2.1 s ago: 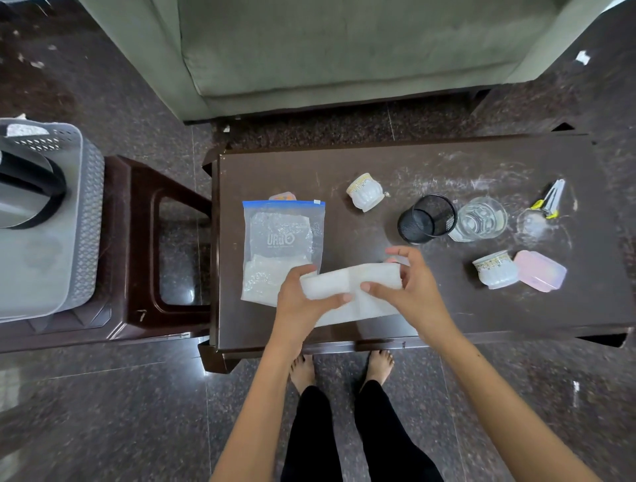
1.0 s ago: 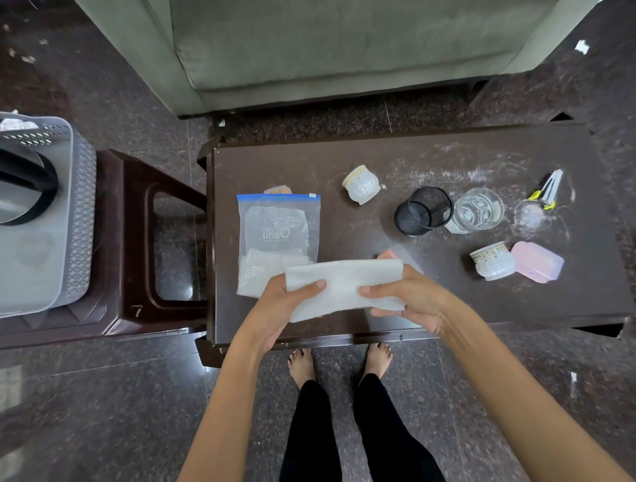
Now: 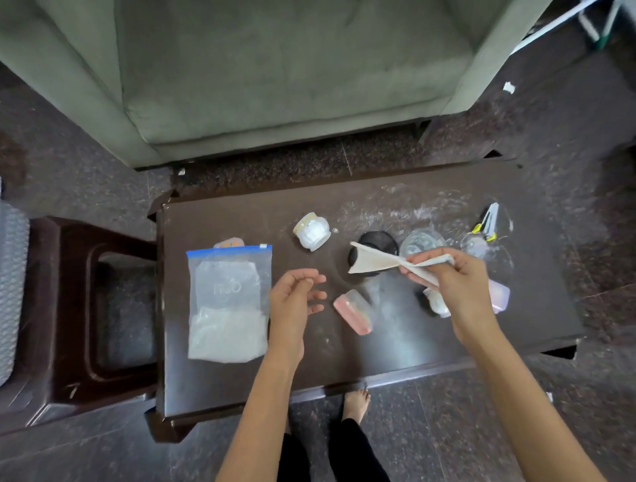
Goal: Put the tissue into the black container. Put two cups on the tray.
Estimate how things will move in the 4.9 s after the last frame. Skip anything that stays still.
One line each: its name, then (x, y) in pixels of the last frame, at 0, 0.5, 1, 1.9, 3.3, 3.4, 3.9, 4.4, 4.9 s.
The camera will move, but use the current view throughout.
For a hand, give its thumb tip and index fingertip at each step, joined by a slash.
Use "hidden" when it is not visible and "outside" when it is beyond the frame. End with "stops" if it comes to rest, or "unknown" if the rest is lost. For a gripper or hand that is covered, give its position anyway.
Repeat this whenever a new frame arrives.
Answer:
white tissue: (393, 261) (389, 247) (388, 247) (393, 244) stops
white patterned cup: (312, 232) (312, 232) (312, 232) (312, 232) (393, 305) (393, 306) (389, 309) (280, 319) outside
white patterned cup: (437, 301) (437, 301) (437, 301) (437, 301) (437, 301) (448, 295) (442, 297) (334, 307) (21, 341)
left hand: (308, 284)/(318, 274) (347, 270)/(356, 262) (348, 275)/(358, 268) (307, 300)/(316, 293) (397, 304)/(400, 304) (398, 305)/(399, 306) (393, 308)/(398, 307) (264, 323)/(275, 327) outside
right hand: (420, 266)/(411, 264) (409, 242)/(396, 238) (404, 242)/(401, 236) (347, 273)/(341, 263) (442, 322)/(451, 292) (448, 316)/(456, 284) (435, 314)/(446, 289) (332, 341)/(346, 316) (29, 381)/(28, 352)

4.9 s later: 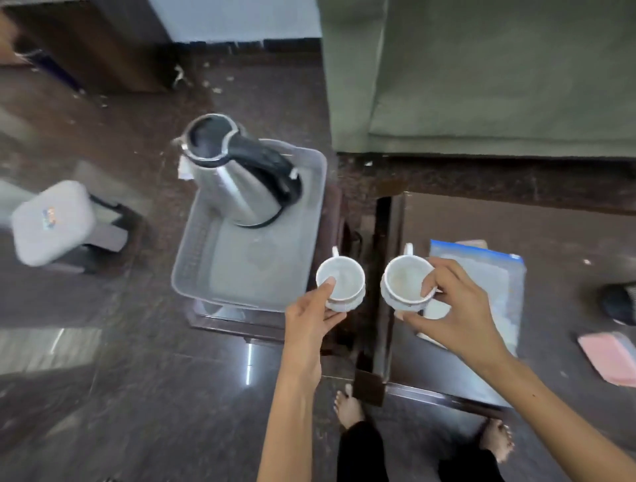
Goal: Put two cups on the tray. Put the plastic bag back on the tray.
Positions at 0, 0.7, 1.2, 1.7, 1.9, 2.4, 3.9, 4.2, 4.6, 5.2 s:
white patterned cup: (341, 281) (228, 259) (229, 254) (225, 248) (228, 250) (226, 243) stops
white patterned cup: (407, 282) (264, 249) (265, 249) (263, 247) stops
plastic bag with blue zip: (482, 293) (482, 293) (482, 293) (482, 293) (482, 293) (482, 293) (482, 293) (474, 301) (489, 303) (488, 318)
left hand: (327, 282)/(336, 288) (209, 257)/(222, 262) (214, 249)/(220, 257) (209, 247)/(207, 264) (235, 253)/(214, 243) (237, 251)/(212, 229) (455, 306)/(454, 287) (452, 306)/(450, 292) (457, 306)/(449, 294) (458, 316)/(459, 292)
right hand: (396, 315)/(420, 293) (258, 279)/(274, 255) (262, 273)/(274, 255) (260, 266)/(267, 230) (260, 266)/(265, 229) (260, 261)/(264, 228) (499, 313)/(499, 300) (516, 317)/(523, 314) (526, 311)/(528, 313) (533, 322)/(529, 292)

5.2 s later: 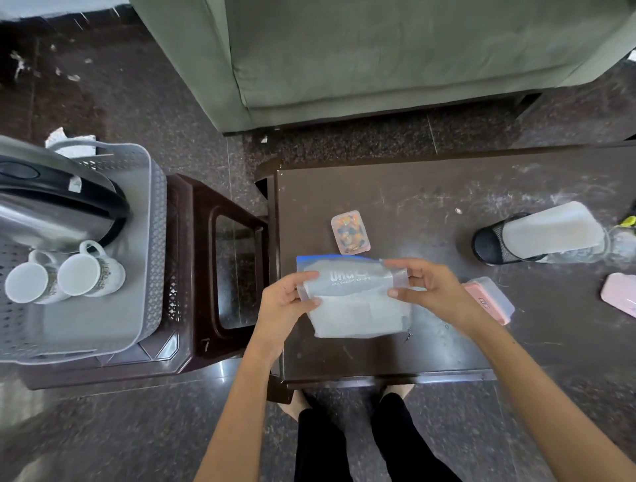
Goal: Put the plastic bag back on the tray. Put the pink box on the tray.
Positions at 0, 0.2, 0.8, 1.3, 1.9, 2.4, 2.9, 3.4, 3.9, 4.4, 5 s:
plastic bag with blue zip: (355, 296) (349, 295) (348, 305) (314, 236) (155, 213) (139, 211) (154, 196) (129, 189) (132, 202) stops
pink box with colorful contents: (350, 233) (350, 233) (350, 233) (350, 233) (350, 233) (350, 233) (350, 233) (350, 233) (350, 233) (350, 233) (398, 269)
left hand: (321, 304)/(319, 278) (319, 307)/(318, 287) (322, 292)/(331, 276) (258, 265)/(252, 241) (97, 261)/(96, 243) (119, 256)/(102, 221) (135, 255)/(128, 207) (137, 246)/(108, 212) (288, 287)/(291, 268) (348, 297)/(351, 280) (393, 271)/(395, 270)
right hand: (389, 294)/(385, 262) (383, 297)/(382, 284) (372, 304)/(333, 301) (310, 235)/(300, 199) (121, 207)/(117, 159) (105, 220)/(103, 199) (135, 181)/(136, 165) (132, 177)/(148, 167) (370, 272)/(364, 267) (359, 251)/(379, 249) (423, 259)/(401, 265)

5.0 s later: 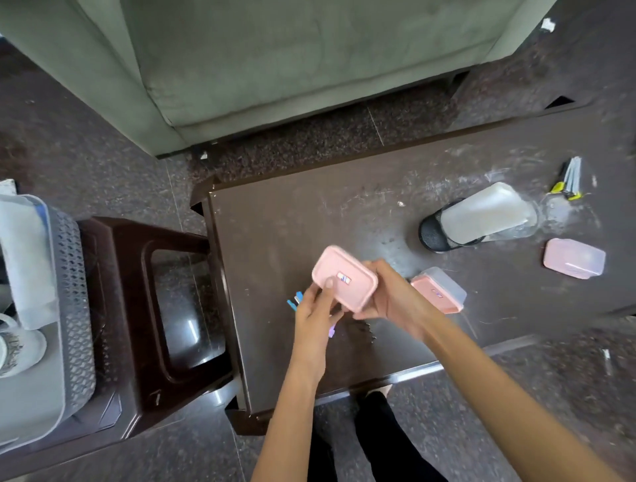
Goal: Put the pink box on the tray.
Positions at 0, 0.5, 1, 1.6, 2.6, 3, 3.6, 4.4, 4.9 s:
pink box with colorful contents: (345, 278) (383, 298) (276, 313) outside outside outside outside outside outside
pink lidded box: (440, 290) (429, 290) (345, 286) (58, 363) (61, 381) (56, 381) (41, 391) (33, 393) (24, 395)
left hand: (336, 284)/(341, 281) (384, 291)/(370, 290) (258, 317)/(258, 315) outside outside outside outside outside outside
right hand: (364, 266)/(345, 275) (449, 310)/(456, 280) (358, 292)/(347, 278) (13, 377)/outside (25, 396)/(31, 389) (16, 409)/(25, 399) (11, 424)/(7, 411) (8, 419)/(3, 408) (3, 416)/outside

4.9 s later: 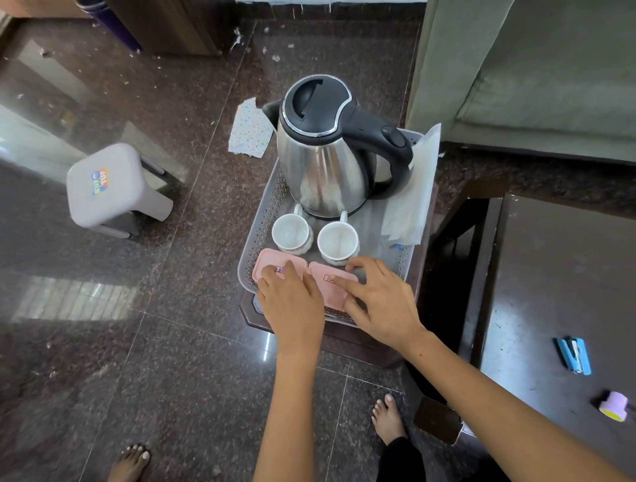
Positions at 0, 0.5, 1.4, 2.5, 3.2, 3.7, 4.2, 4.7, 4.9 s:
pink lidded box: hidden hidden outside outside outside (444, 315) (323, 300) (297, 276) (283, 274)
small purple and yellow stamp: (614, 405) (614, 405) (614, 405) hidden (620, 373) (456, 269) (377, 271) (364, 290) (364, 290)
left hand: (303, 277)/(291, 272) (548, 306)/(538, 294) outside outside (577, 369)/(554, 360) (409, 305)/(405, 304) (325, 297)/(329, 298) (315, 281)/(319, 277) (303, 287)/(294, 283)
right hand: (348, 296)/(334, 281) (588, 323)/(568, 303) outside outside (615, 379)/(617, 375) (449, 277)/(446, 257) (382, 290)/(382, 283) (326, 261)/(323, 269) (315, 257)/(311, 260)

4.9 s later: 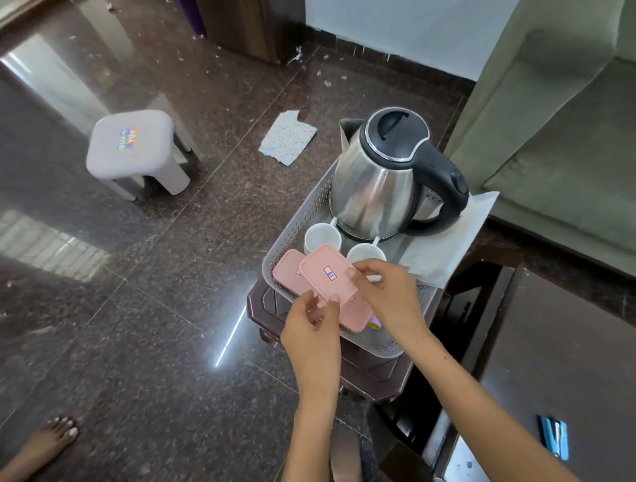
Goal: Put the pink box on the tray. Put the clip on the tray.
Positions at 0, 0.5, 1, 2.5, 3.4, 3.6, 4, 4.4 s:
pink lidded box: (330, 275) (294, 266) (300, 264) hidden hidden hidden hidden hidden
small blue stapler: (555, 437) (555, 437) (555, 437) outside outside outside outside outside
left hand: (332, 295)/(320, 289) (318, 298)/(314, 270) (312, 295)/(314, 273) outside/(632, 451) outside outside outside outside
right hand: (348, 270)/(343, 272) (317, 261)/(312, 262) (342, 277)/(334, 269) outside outside outside outside outside

